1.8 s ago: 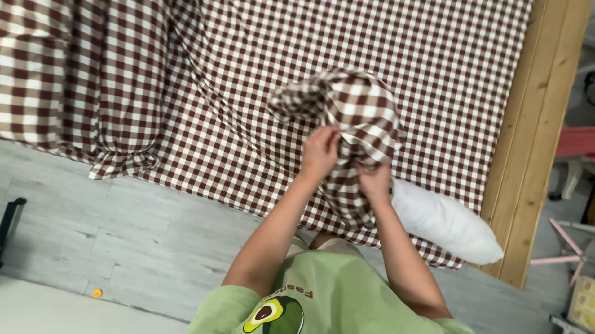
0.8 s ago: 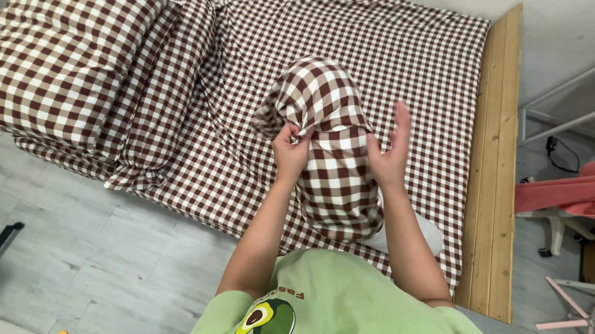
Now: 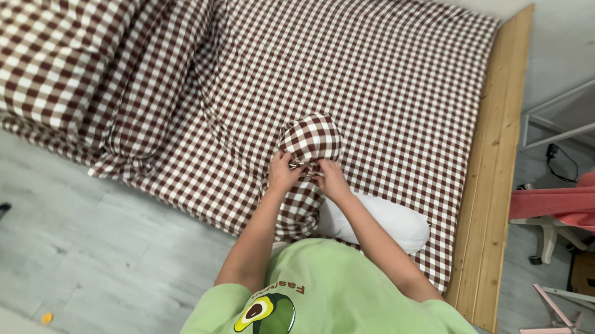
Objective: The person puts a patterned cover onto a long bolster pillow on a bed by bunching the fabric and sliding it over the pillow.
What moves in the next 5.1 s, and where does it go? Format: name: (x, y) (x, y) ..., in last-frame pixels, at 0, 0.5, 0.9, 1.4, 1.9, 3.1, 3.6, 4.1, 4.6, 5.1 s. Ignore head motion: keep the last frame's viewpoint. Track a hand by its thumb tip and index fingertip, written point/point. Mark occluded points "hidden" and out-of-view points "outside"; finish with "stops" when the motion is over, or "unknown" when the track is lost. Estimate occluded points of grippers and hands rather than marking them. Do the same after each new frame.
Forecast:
brown and white checked bolster cover: (305, 167) (288, 178) (266, 181) (259, 180) (259, 178) (260, 180) (260, 178) (261, 183) (262, 191) (271, 185)
long white bolster pillow: (377, 221) (368, 219) (350, 220) (340, 221) (342, 218) (344, 218) (344, 220) (349, 224) stops
left hand: (303, 167)/(293, 158) (278, 176)/(277, 172) (252, 179)/(250, 179) (247, 179)/(243, 178) (244, 179)/(242, 177) (247, 183)/(238, 170) (246, 187)/(236, 168) (245, 187)/(233, 175) (238, 181)/(242, 184) (250, 185)/(245, 177)
right hand: (316, 177)/(317, 161) (300, 176)/(298, 169) (271, 179)/(272, 173) (266, 180)/(268, 176) (269, 174)/(271, 174) (265, 171)/(272, 162) (270, 173)/(274, 168) (283, 181)/(284, 164) (263, 177)/(298, 161) (279, 175)/(307, 160)

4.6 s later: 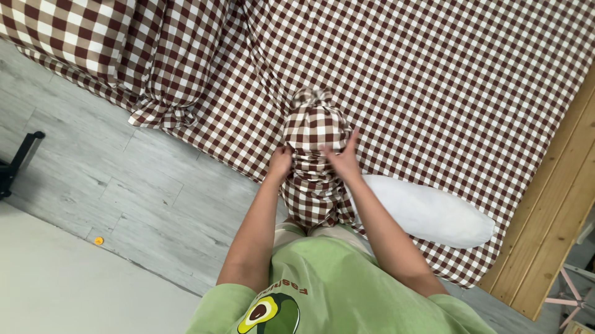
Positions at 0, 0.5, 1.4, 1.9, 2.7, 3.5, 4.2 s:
brown and white checked bolster cover: (314, 158) (328, 155) (329, 157) (327, 155) (329, 158) (326, 154) (368, 127)
long white bolster pillow: (414, 209) (418, 207) (417, 210) (418, 208) (420, 209) (416, 208) (442, 205)
left hand: (286, 143)/(288, 145) (303, 150)/(296, 139) (317, 146)/(303, 132) (323, 155)/(301, 130) (319, 160)/(316, 114) (317, 156)/(303, 124) (326, 122)/(321, 114)
right hand: (321, 145)/(361, 130) (344, 148)/(372, 131) (332, 171)/(340, 160) (347, 151)/(351, 148) (345, 143)/(350, 128) (333, 168)/(350, 147) (401, 127)/(390, 118)

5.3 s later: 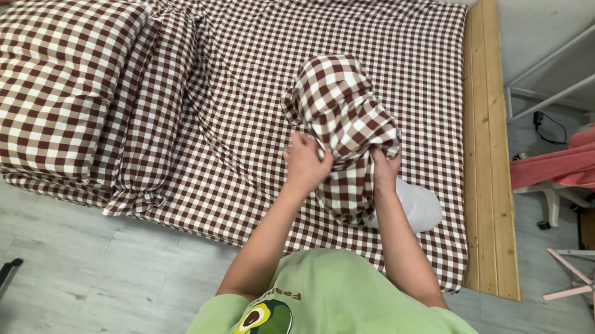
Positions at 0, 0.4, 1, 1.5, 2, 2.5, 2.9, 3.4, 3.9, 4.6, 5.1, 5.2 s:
brown and white checked bolster cover: (344, 132) (334, 143) (314, 174) (317, 156) (326, 149) (318, 170) (311, 165) (316, 155) (334, 145) (326, 112) (311, 94) (305, 96)
long white bolster pillow: (416, 204) (408, 209) (402, 210) (404, 211) (412, 211) (404, 213) (403, 211) (408, 216) (429, 216) (386, 205) (392, 201) (389, 199)
left hand: (328, 148)/(315, 144) (336, 154)/(332, 156) (308, 146)/(311, 145) (305, 150)/(308, 144) (316, 154)/(313, 162) (312, 150)/(318, 145) (308, 135)/(303, 127) (320, 153)/(322, 147) (289, 138)/(285, 136) (308, 113)/(298, 105) (294, 102)/(291, 111) (290, 101)/(287, 111)
right hand: (377, 147)/(391, 138) (360, 154)/(384, 142) (326, 182)/(345, 136) (335, 160)/(339, 143) (371, 154)/(369, 145) (333, 169)/(337, 146) (329, 171)/(326, 153) (332, 166)/(331, 145) (391, 144)/(381, 137) (382, 116)/(419, 91) (324, 171)/(325, 169) (326, 191)/(325, 183)

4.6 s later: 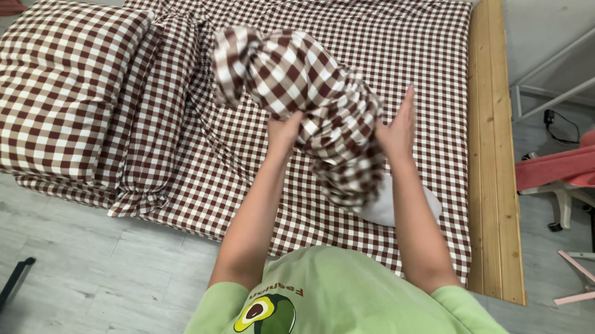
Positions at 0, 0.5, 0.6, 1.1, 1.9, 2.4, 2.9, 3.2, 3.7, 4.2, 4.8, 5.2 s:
brown and white checked bolster cover: (321, 111) (305, 94) (300, 97) (301, 96) (296, 116) (277, 143) (271, 154) (271, 138) (288, 135) (272, 151) (266, 165) (259, 173)
long white bolster pillow: (383, 204) (389, 200) (387, 197) (384, 195) (375, 195) (363, 199) (360, 197) (359, 190) (370, 198) (378, 199) (380, 200) (368, 207)
left hand: (302, 114)/(293, 105) (288, 102)/(286, 112) (284, 103)/(282, 112) (292, 110)/(282, 113) (294, 129)/(275, 130) (276, 153)/(251, 151) (262, 154)/(247, 156) (266, 144)/(252, 146) (282, 142)/(270, 140) (254, 161)/(240, 156) (243, 177)/(237, 170) (235, 200)/(222, 198)
right hand: (378, 114)/(414, 88) (321, 171)/(322, 169) (324, 191)/(323, 183) (317, 162)/(317, 160) (308, 184)/(312, 181) (294, 196)/(294, 193) (298, 216)/(296, 216) (277, 202)/(288, 197) (290, 199)/(293, 196) (327, 180)/(325, 172) (312, 185)/(311, 175) (293, 194)/(292, 187)

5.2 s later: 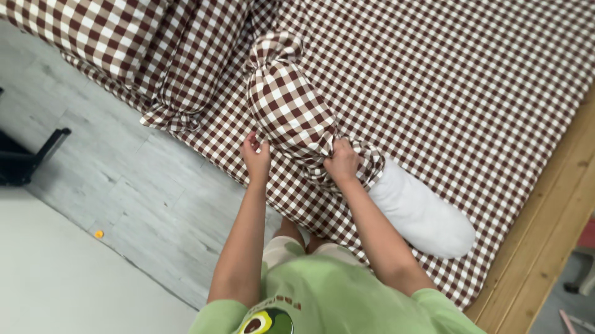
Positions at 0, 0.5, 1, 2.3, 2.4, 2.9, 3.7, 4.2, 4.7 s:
brown and white checked bolster cover: (302, 121) (288, 127) (294, 136) (282, 151) (281, 151) (299, 139) (295, 138) (298, 147) (296, 151)
long white bolster pillow: (409, 204) (389, 191) (403, 187) (397, 203) (395, 207) (394, 211) (385, 220) (388, 226) (389, 233)
left hand: (266, 140)/(253, 132) (263, 131)/(265, 106) (270, 136)/(280, 124) (266, 135)/(271, 129) (263, 133)/(272, 119) (262, 133)/(268, 129) (269, 131)/(274, 116) (284, 147)/(298, 130) (294, 163)/(303, 139)
right hand: (331, 156)/(333, 150) (299, 156)/(303, 145) (313, 155)/(323, 149) (319, 181)/(339, 161) (320, 184)/(339, 171) (344, 183)/(357, 182) (339, 180)/(342, 166) (340, 172)/(343, 167) (335, 190)/(373, 189)

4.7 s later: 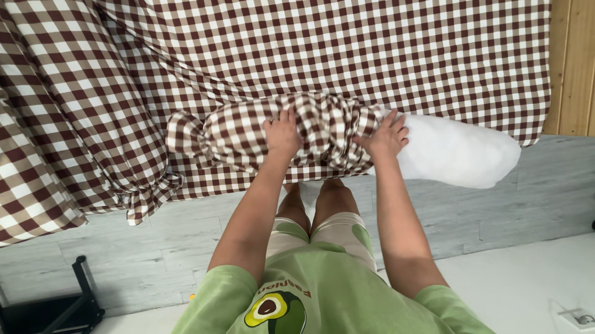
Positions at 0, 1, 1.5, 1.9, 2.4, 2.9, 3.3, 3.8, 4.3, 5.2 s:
brown and white checked bolster cover: (293, 128) (262, 131) (257, 139) (260, 145) (275, 147) (275, 149) (275, 145) (256, 107) (241, 108) (255, 111)
long white bolster pillow: (442, 148) (402, 105) (396, 106) (393, 112) (426, 107) (423, 113) (425, 128) (415, 121) (406, 118) (434, 117)
left hand: (299, 141)/(290, 110) (259, 153)/(250, 141) (241, 130)/(234, 120) (261, 145)/(249, 124) (251, 149)/(249, 143) (260, 151)/(253, 128) (262, 143)/(261, 128) (267, 148)/(262, 136) (273, 148)/(266, 102) (269, 142)/(253, 114)
right hand: (357, 139)/(396, 111) (326, 144)/(348, 128) (312, 118)/(318, 111) (306, 126)/(319, 123) (377, 119)/(377, 123) (353, 139)/(347, 101) (356, 139)/(355, 130) (352, 152)/(355, 132) (315, 113)/(327, 98) (368, 112)/(375, 107)

